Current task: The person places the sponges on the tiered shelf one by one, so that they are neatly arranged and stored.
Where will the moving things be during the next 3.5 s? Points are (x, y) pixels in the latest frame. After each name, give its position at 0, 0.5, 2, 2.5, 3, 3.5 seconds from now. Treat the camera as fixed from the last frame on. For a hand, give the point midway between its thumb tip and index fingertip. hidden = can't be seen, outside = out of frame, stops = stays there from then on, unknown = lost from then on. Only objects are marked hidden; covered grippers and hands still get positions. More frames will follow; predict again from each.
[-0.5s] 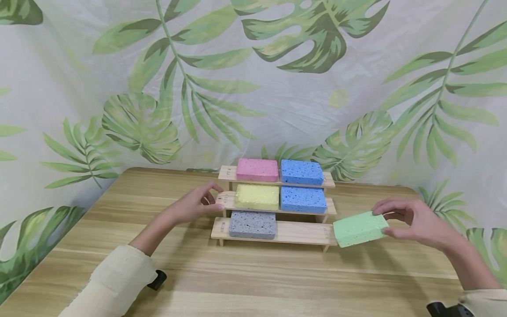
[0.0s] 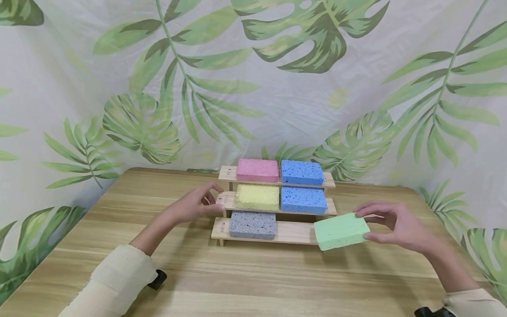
green sponge: (342, 232) (326, 231) (303, 229) stops
right hand: (349, 226) (333, 227) (311, 232) (310, 238) (310, 234) (308, 232)

